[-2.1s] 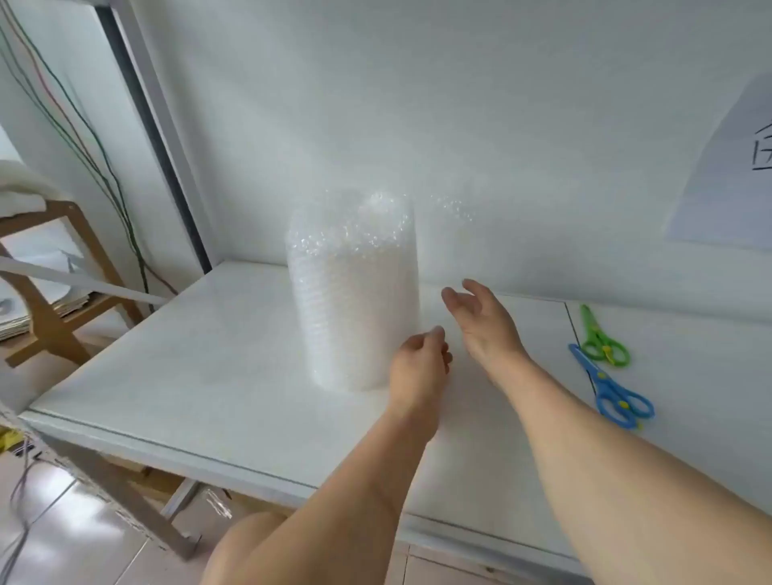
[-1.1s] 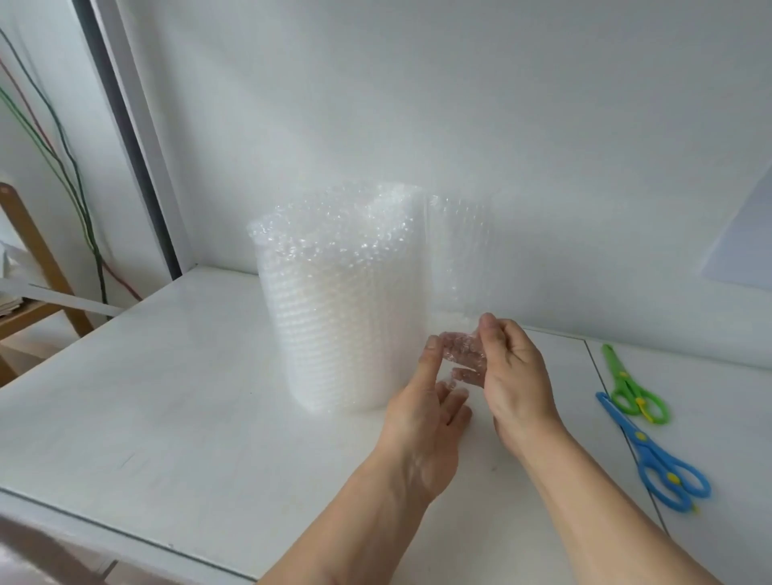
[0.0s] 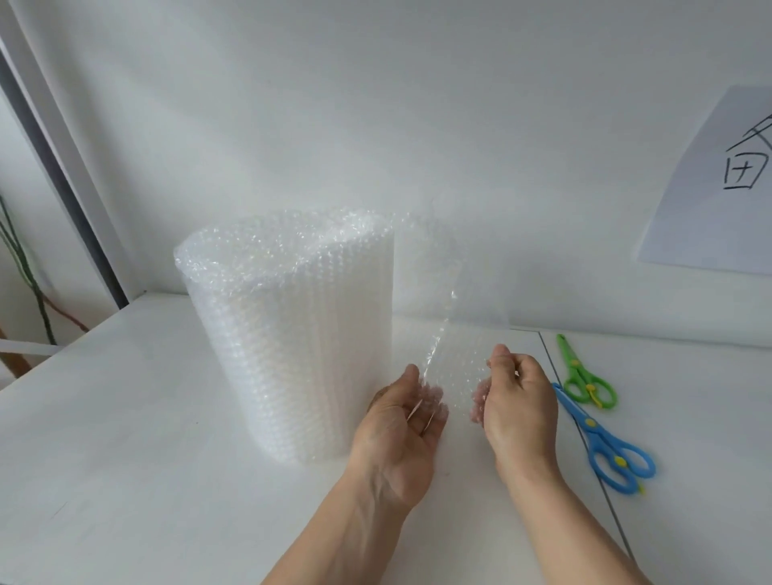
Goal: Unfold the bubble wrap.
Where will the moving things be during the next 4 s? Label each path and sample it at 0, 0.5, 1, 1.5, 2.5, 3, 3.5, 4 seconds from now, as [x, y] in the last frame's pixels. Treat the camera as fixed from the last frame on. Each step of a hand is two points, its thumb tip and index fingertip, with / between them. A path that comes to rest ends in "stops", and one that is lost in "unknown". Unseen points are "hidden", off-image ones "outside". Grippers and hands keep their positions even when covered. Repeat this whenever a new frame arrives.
bubble wrap roll: [299, 338] [294, 337] [274, 324] [272, 323] [264, 320] [264, 320] [260, 326] [258, 329]
left hand: [425, 369]/[425, 378] [425, 378]/[418, 387] [362, 349]/[391, 365] [406, 356]/[404, 367] [386, 362]/[386, 379] [407, 366]/[409, 362] [418, 372]/[420, 374] [402, 364]/[419, 371]
right hand: [503, 340]/[485, 363] [487, 293]/[497, 315] [497, 300]/[501, 316] [485, 313]/[488, 321] [472, 280]/[485, 305] [483, 282]/[513, 292] [492, 340]/[512, 336] [543, 376]/[552, 383]

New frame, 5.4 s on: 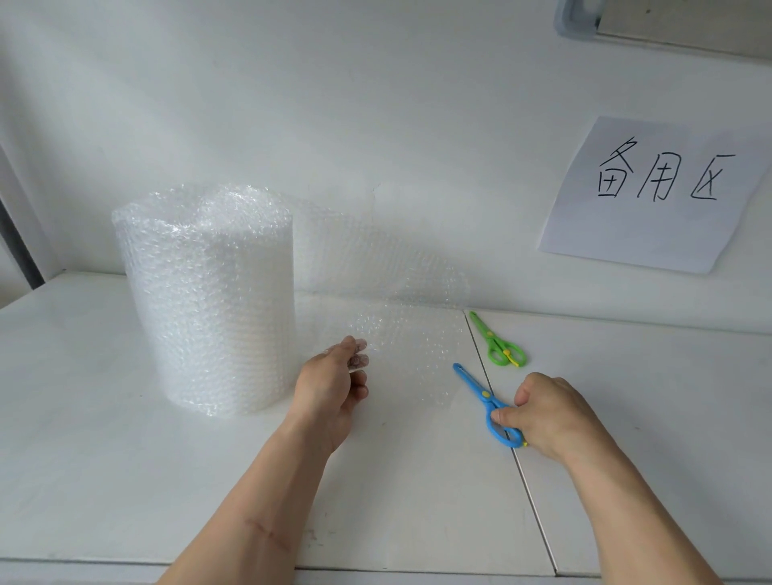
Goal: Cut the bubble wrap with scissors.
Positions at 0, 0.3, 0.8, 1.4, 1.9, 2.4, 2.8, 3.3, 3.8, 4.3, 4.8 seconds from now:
blue scissors: [495, 408] [491, 408] [508, 365] [455, 400] [418, 406] [408, 387] [410, 387] [411, 382] [411, 382] [414, 377] [411, 373]
left hand: [352, 340]/[369, 345] [352, 341]/[370, 344] [353, 341]/[371, 343] [387, 337]/[394, 338] [391, 337]/[385, 346] [391, 341]/[382, 356] [390, 343]/[382, 353] [397, 347]/[390, 358] [396, 346]/[389, 358] [404, 346]/[392, 364] [410, 346]/[402, 363]
right hand: [491, 414]/[520, 410] [492, 423]/[513, 424] [500, 380]/[494, 388] [462, 391]/[437, 450] [419, 401]/[397, 459] [402, 379]/[384, 424] [402, 381]/[392, 435] [404, 377]/[390, 425] [394, 375]/[390, 430] [402, 380]/[401, 424] [401, 374]/[400, 420]

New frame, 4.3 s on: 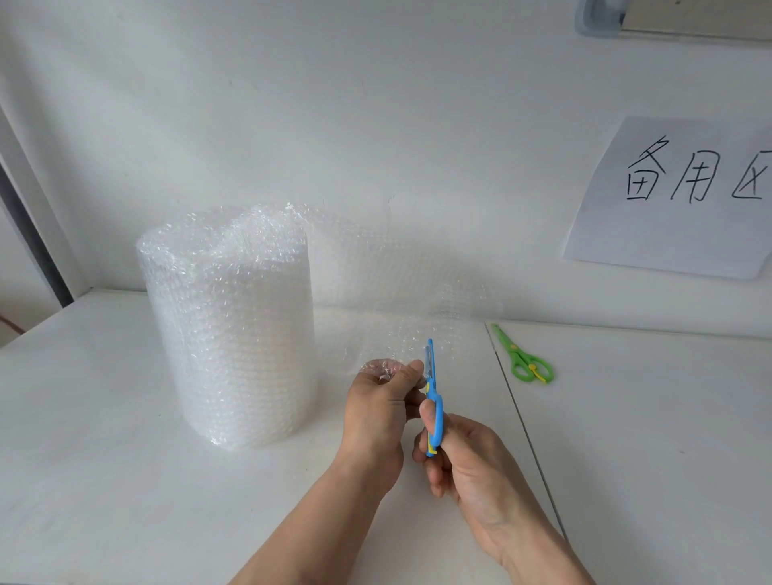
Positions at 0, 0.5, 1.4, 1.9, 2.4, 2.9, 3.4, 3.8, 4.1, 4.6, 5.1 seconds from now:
blue scissors: [433, 400] [431, 395] [434, 391] [441, 380] [440, 377] [439, 380] [448, 371] [451, 370] [451, 363] [456, 360] [456, 345]
left hand: [422, 363]/[410, 382] [428, 364]/[420, 382] [428, 366]/[419, 389] [428, 363]/[441, 385] [426, 368]/[435, 386] [424, 369]/[435, 385] [428, 375]/[437, 392] [429, 376]/[435, 394] [430, 376]/[437, 398] [437, 376]/[444, 397] [436, 381]/[444, 389]
right hand: [421, 403]/[420, 449] [419, 396]/[419, 444] [418, 383]/[427, 436] [440, 364]/[429, 425] [432, 366]/[434, 423] [426, 371]/[440, 422] [438, 357]/[440, 412] [444, 350]/[435, 410] [442, 348]/[444, 401] [446, 346]/[445, 398] [446, 340]/[450, 383]

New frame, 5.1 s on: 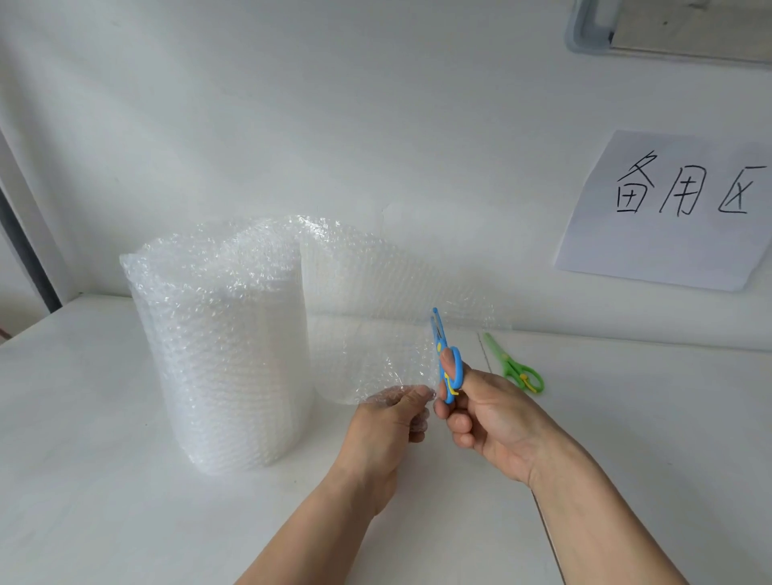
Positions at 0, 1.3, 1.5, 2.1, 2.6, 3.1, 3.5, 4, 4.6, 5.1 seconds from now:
blue scissors: [446, 357] [457, 328] [461, 321] [464, 314] [468, 306] [470, 304] [470, 304] [482, 301] [539, 396] [542, 408]
left hand: [427, 391]/[435, 400] [431, 396]/[437, 402] [432, 397]/[437, 403] [433, 398]/[437, 403] [434, 399]/[439, 406] [435, 400]/[438, 405] [434, 400]/[439, 406] [431, 401]/[437, 407] [434, 399]/[435, 401] [453, 442]/[444, 432]
right hand: [436, 352]/[441, 395] [450, 324]/[453, 359] [456, 312]/[460, 351] [459, 301]/[459, 340] [464, 293]/[462, 335] [465, 294]/[462, 331] [466, 294]/[472, 329] [474, 294]/[478, 328] [526, 423]/[536, 435] [538, 424]/[575, 443]

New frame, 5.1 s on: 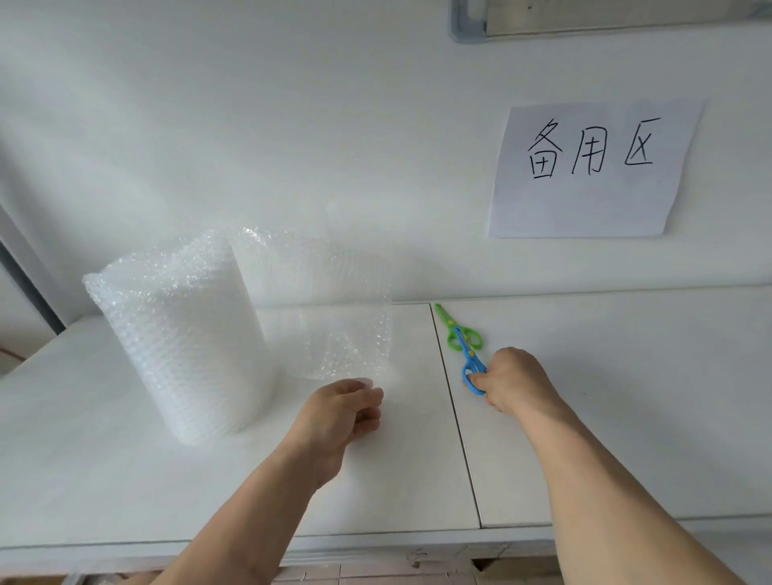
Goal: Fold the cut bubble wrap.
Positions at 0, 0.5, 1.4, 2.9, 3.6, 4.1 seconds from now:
cut piece of bubble wrap: [413, 404] [413, 404] [396, 423] [392, 421] [383, 422] [379, 422]
left hand: [383, 394]/[380, 388] [369, 410]/[365, 398] [364, 436]/[365, 435] [362, 420]/[365, 414] [370, 430]/[360, 393] [369, 430]/[353, 392]
right hand: [472, 375]/[498, 385] [477, 365]/[490, 374] [442, 451]/[412, 421] [424, 421]/[428, 404] [395, 432]/[395, 391] [387, 426]/[397, 387]

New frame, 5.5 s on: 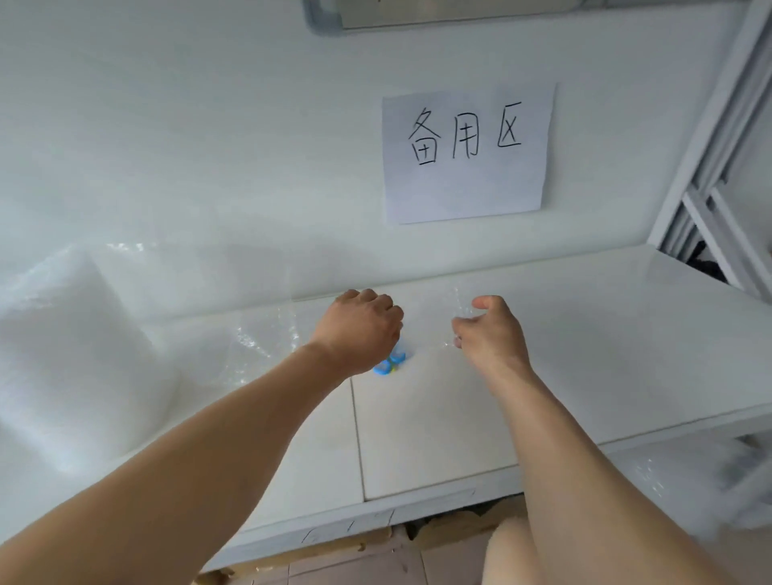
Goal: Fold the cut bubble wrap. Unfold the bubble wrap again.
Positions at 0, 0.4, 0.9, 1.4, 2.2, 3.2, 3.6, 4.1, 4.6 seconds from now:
bubble wrap roll: [75, 362] [75, 362] [75, 362] [75, 362] [55, 364] [52, 365] [59, 361] [45, 369] [47, 371]
cut piece of bubble wrap: [432, 320] [477, 295] [454, 291] [487, 295] stops
left hand: [387, 330]/[377, 335] [447, 301]/[438, 306] [432, 304]/[421, 311] [278, 352]/[278, 347] [179, 326]/[209, 353] [191, 362]/[185, 377] [173, 367]/[166, 376] [210, 371]/[207, 373] [212, 364]/[217, 364]
right hand: [458, 319]/[471, 300] [505, 294]/[516, 278] [483, 286]/[490, 277] [289, 330]/[312, 317] [266, 307]/[271, 337] [190, 258]/[212, 255] [243, 267]/[257, 280] [227, 262]/[244, 261] [220, 255]/[232, 262]

